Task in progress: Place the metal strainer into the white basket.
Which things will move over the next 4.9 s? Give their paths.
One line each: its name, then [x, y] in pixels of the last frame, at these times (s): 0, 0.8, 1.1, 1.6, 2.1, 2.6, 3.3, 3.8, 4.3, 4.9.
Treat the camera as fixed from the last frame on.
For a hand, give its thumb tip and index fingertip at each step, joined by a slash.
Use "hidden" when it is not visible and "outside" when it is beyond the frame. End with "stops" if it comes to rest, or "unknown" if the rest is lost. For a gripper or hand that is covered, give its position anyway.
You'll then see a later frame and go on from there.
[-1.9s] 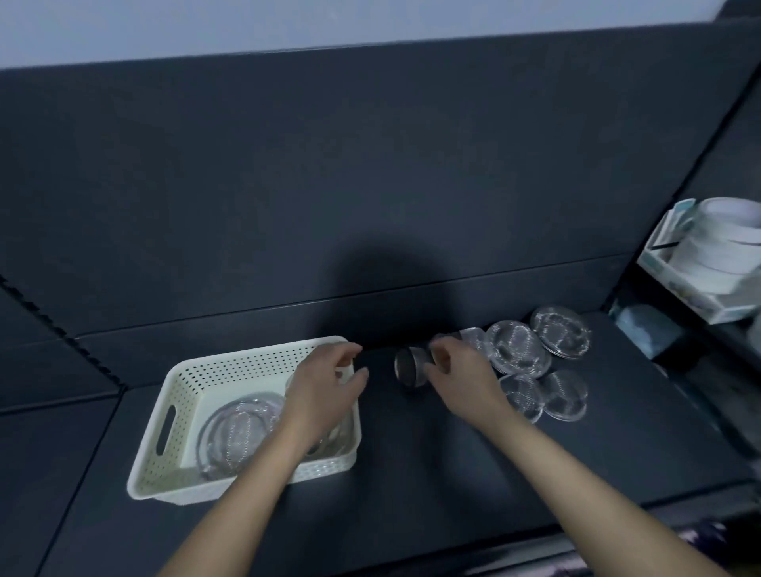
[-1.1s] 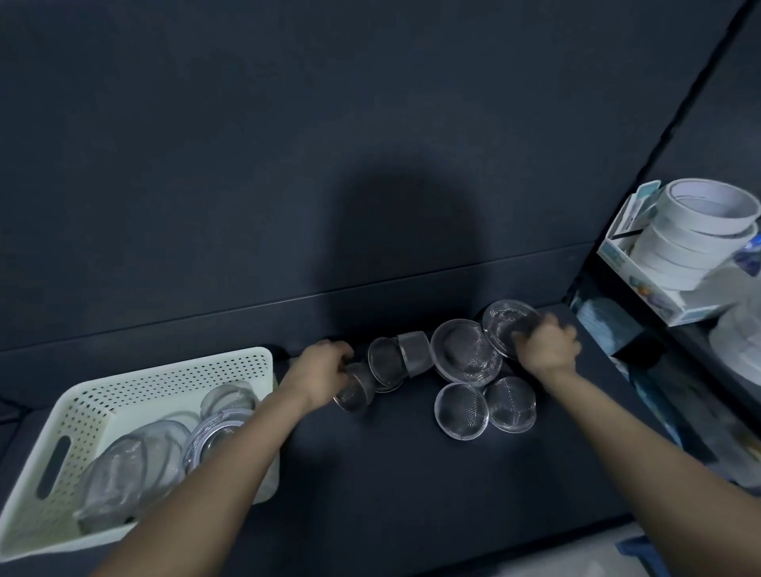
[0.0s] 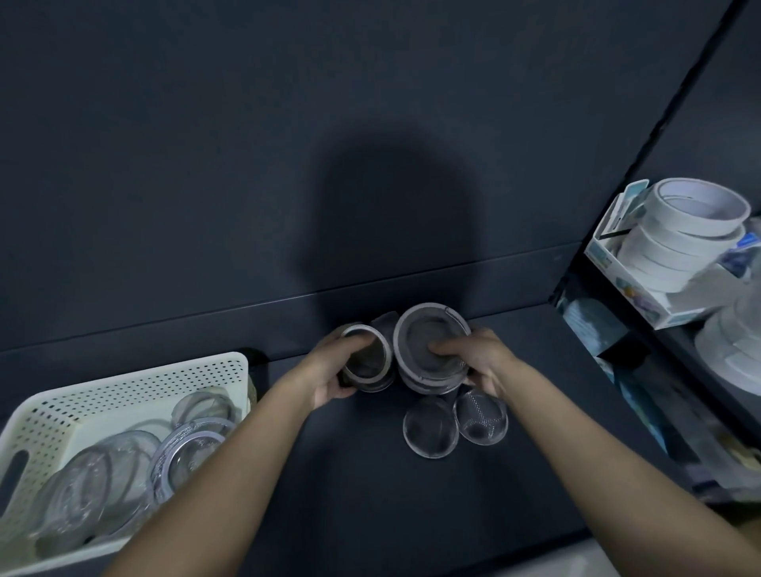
small mesh cup strainer: [365, 353] [322, 364] [296, 372] [159, 375] [88, 444] [104, 429] [66, 436] stops
large wide-rimmed metal strainer: [432, 343] [410, 340] [379, 355] [225, 361] [110, 409] [157, 469] [175, 472] stops
large wide-rimmed metal strainer: [432, 364] [403, 386] [375, 402] [244, 402] hidden hidden hidden hidden hidden hidden
small mesh cup strainer: [376, 372] [376, 372] [376, 372] [376, 372] [376, 372] [376, 372] [286, 430] [314, 406] [435, 426] [428, 436]
small mesh cup strainer: [386, 326] [386, 326] [386, 326] [386, 326] [386, 326] [386, 326] [385, 392] [395, 369] [475, 385] [464, 410]
small mesh cup strainer: [480, 416] [480, 416] [480, 416] [480, 416] [480, 416] [480, 416] [480, 416] [480, 416] [480, 416] [464, 424]
left hand: [372, 335]/[371, 330] [333, 359]/[331, 348] [305, 369]/[306, 353] [155, 380]/[171, 345] [53, 449]/[55, 418] [66, 436]/[64, 391] [293, 410]/[301, 370] [319, 403]/[324, 375] [444, 448]/[437, 388] [437, 459]/[422, 382]
right hand: [426, 347]/[435, 339] [407, 355]/[408, 334] [378, 365]/[378, 345] [245, 356]/[243, 329] [149, 394]/[129, 368] [134, 458]/[164, 391] [376, 396]/[383, 363] [392, 383]/[394, 338] [470, 401]/[480, 351] [464, 443]/[461, 376]

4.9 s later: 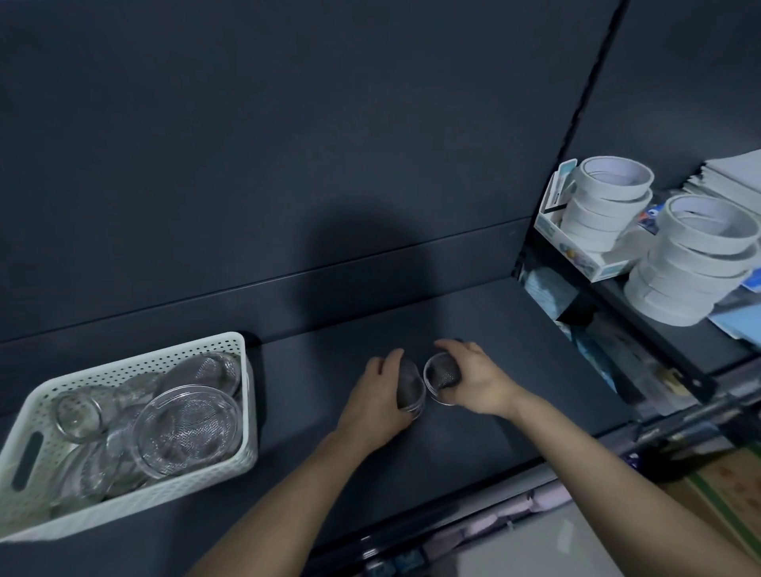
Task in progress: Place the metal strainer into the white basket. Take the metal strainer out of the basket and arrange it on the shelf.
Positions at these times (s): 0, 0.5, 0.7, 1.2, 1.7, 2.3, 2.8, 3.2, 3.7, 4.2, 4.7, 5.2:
white perforated plastic basket: [128, 434] [128, 434] [128, 434] [128, 434] [128, 434] [88, 455] [28, 477] [8, 479] [61, 465] stops
small mesh cup strainer: [408, 384] [364, 356] [320, 336] [124, 370] [93, 425] [18, 457] outside outside outside outside outside outside
small mesh cup strainer: [442, 375] [412, 351] [369, 317] [241, 319] [209, 362] [125, 402] [125, 402] [125, 402] [125, 393] [66, 371] outside outside
small mesh cup strainer: [413, 395] [369, 369] [321, 351] [107, 388] [81, 445] hidden hidden hidden hidden hidden hidden outside
small mesh cup strainer: [442, 383] [406, 361] [353, 328] [189, 340] [153, 386] [49, 441] stops
left hand: [418, 407]/[401, 345] [375, 382]/[342, 316] [332, 362]/[286, 294] [120, 400]/[41, 334] [81, 467]/[29, 408] [10, 498]/outside outside outside outside outside outside outside
right hand: [440, 393]/[435, 339] [398, 377]/[406, 321] [333, 355]/[352, 288] [149, 375]/[170, 284] [100, 415]/[102, 335] [119, 380]/[139, 404] [43, 407]/[59, 424] outside outside outside outside outside

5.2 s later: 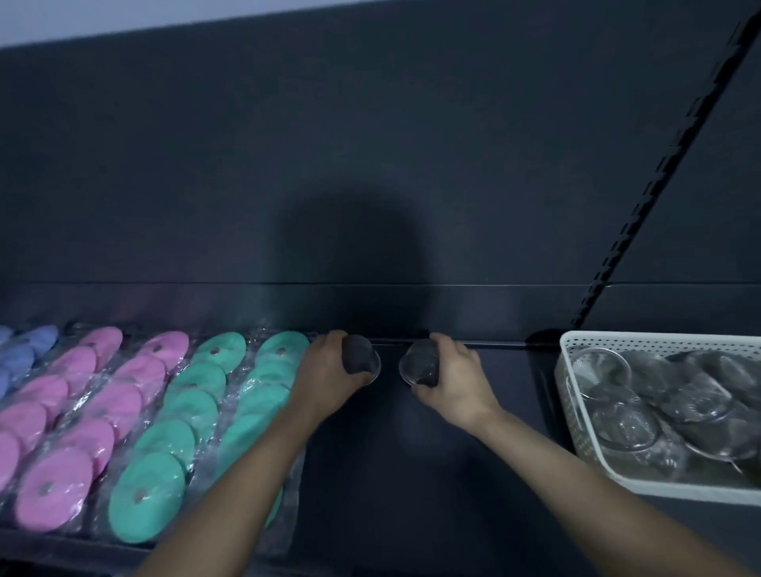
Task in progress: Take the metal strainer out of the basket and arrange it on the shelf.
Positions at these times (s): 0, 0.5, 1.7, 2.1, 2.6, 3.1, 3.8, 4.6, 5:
small mesh cup strainer: [359, 359] [345, 355] [339, 349] stops
small mesh cup strainer: [421, 364] [394, 361] [382, 352] stops
small mesh cup strainer: [627, 425] [627, 425] [627, 425] [627, 425] [634, 422] [564, 368] [345, 399] [332, 391] [335, 389]
small mesh cup strainer: [693, 396] [693, 396] [693, 396] [675, 385] [652, 372] [623, 342] [413, 394] [372, 393] [374, 392]
left hand: [371, 376]/[349, 340] [352, 365]/[333, 330] [462, 353]/[450, 318] [601, 377]/[591, 343] [654, 440]/[624, 390] [578, 393]/[567, 327] [352, 412]/[345, 365] [343, 397]/[337, 347] [345, 411]/[336, 332]
right hand: [413, 383]/[431, 330] [385, 372]/[398, 325] [495, 355]/[491, 328] [650, 386]/[643, 373] [661, 393]/[670, 362] [620, 350]/[650, 305] [402, 405]/[414, 366] [356, 405]/[372, 359] [369, 415]/[369, 341]

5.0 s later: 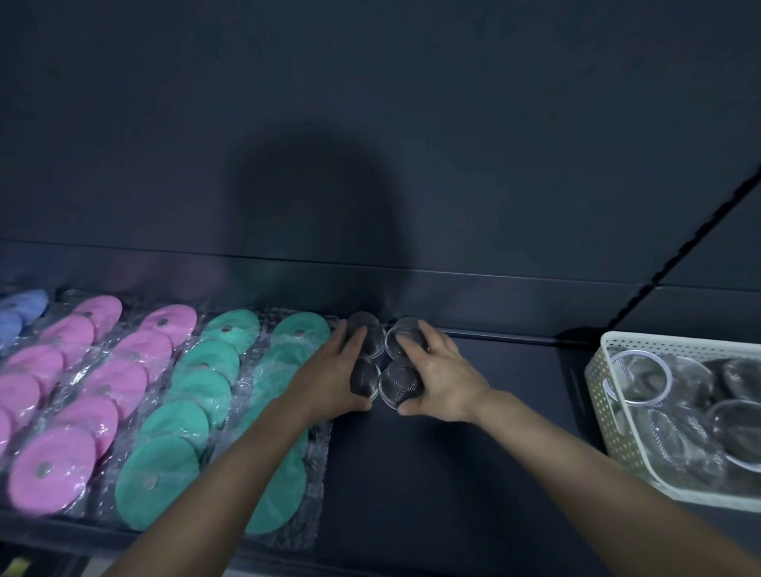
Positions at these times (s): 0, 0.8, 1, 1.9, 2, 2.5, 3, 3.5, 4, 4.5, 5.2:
small mesh cup strainer: [637, 377] [637, 377] [637, 377] [646, 382] [646, 382] [637, 387] [611, 382] [413, 432] [349, 437] [356, 435] [360, 434]
small mesh cup strainer: [736, 433] [736, 433] [738, 423] [748, 374] [745, 373] [734, 380] [658, 368] [474, 432] [407, 442] [407, 438] [413, 437]
left hand: [372, 402]/[364, 317] [536, 406]/[514, 353] [626, 416]/[609, 366] [649, 385]/[652, 338] [660, 390]/[651, 354] [653, 406]/[639, 376] [637, 403]/[613, 351] [430, 454]/[415, 395] [359, 451]/[351, 398] [370, 445]/[356, 396] [438, 423]/[428, 376]
right hand: [399, 408]/[399, 329] [568, 388]/[568, 346] [691, 422]/[667, 392] outside outside outside [691, 387]/[704, 327] [479, 454]/[481, 385] [402, 459]/[411, 404] [399, 454]/[407, 397] [480, 425]/[483, 375]

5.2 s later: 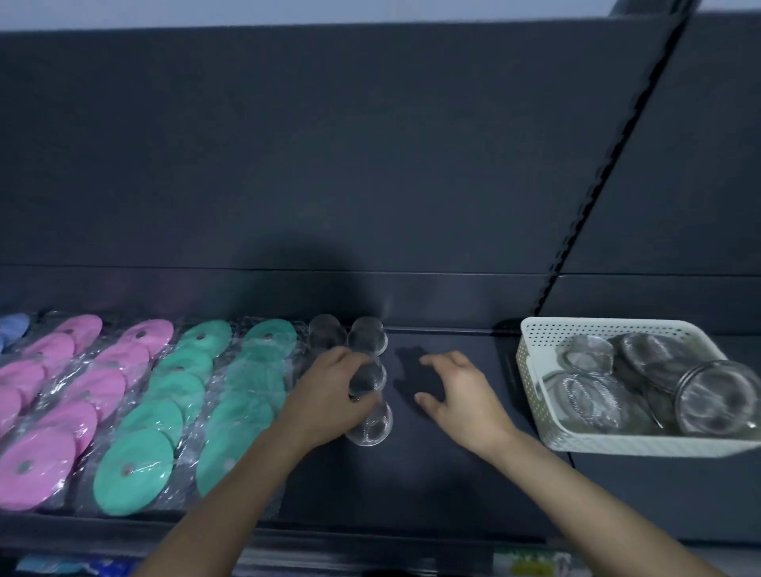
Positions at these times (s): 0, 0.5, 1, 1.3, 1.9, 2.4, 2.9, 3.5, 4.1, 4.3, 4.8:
large wide-rimmed metal strainer: [717, 399] [717, 399] [717, 399] outside outside outside [680, 318] [513, 360] [497, 366] [494, 359] [490, 355]
large wide-rimmed metal strainer: [589, 401] [589, 401] [589, 401] [589, 401] [673, 409] [658, 396] [576, 327] [441, 351] [445, 354] [441, 356] [438, 351]
left hand: [382, 391]/[374, 355] [532, 383]/[525, 348] [588, 377]/[568, 352] [618, 380]/[604, 357] [642, 384]/[703, 380] [667, 373]/[668, 381] [547, 304]/[569, 309] [421, 337]/[433, 334] [459, 373]/[448, 328] [448, 365]/[441, 327] [443, 359]/[436, 321]
right hand: [417, 390]/[420, 351] [596, 382]/[589, 363] [685, 403]/[688, 391] [738, 397]/outside outside outside [728, 289]/[728, 286] [540, 345]/[536, 337] [490, 372]/[510, 339] [488, 365]/[503, 335] [484, 361]/[498, 335]

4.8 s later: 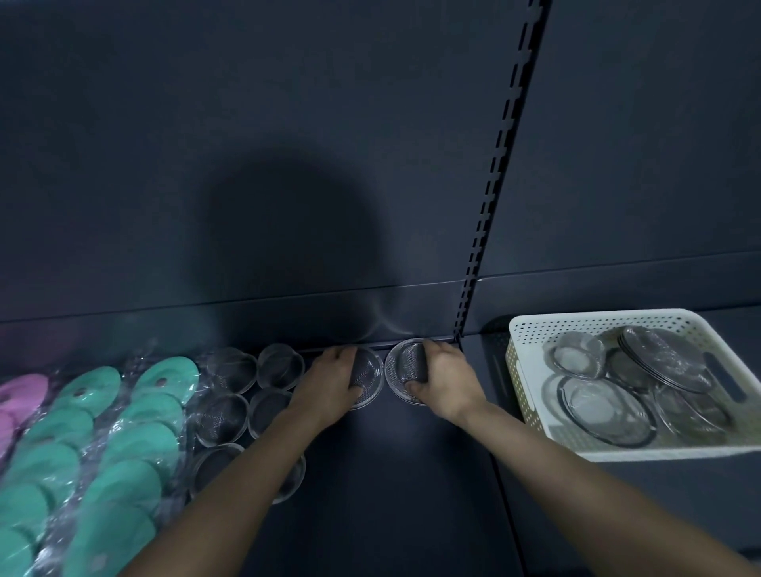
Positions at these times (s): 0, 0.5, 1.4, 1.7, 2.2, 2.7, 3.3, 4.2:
large wide-rimmed metal strainer: [605, 412] [605, 412] [608, 410] [592, 408] [602, 383] [529, 338] [340, 365] [354, 373]
large wide-rimmed metal strainer: [665, 358] [665, 358] [664, 359] [657, 351] [660, 340] [634, 321] [464, 354] [420, 371]
left hand: [361, 385]/[354, 341] [389, 368]/[379, 328] [590, 418]/[593, 396] [556, 415]/[582, 402] [620, 384]/[598, 398] [513, 317]/[533, 320] [319, 359]/[319, 341] [356, 389]/[337, 353]
right hand: [406, 382]/[422, 348] [435, 363]/[444, 314] [657, 363]/[656, 358] [648, 354]/[664, 338] [663, 339]/[683, 316] [637, 320]/[660, 288] [460, 364]/[471, 319] [414, 386]/[424, 345]

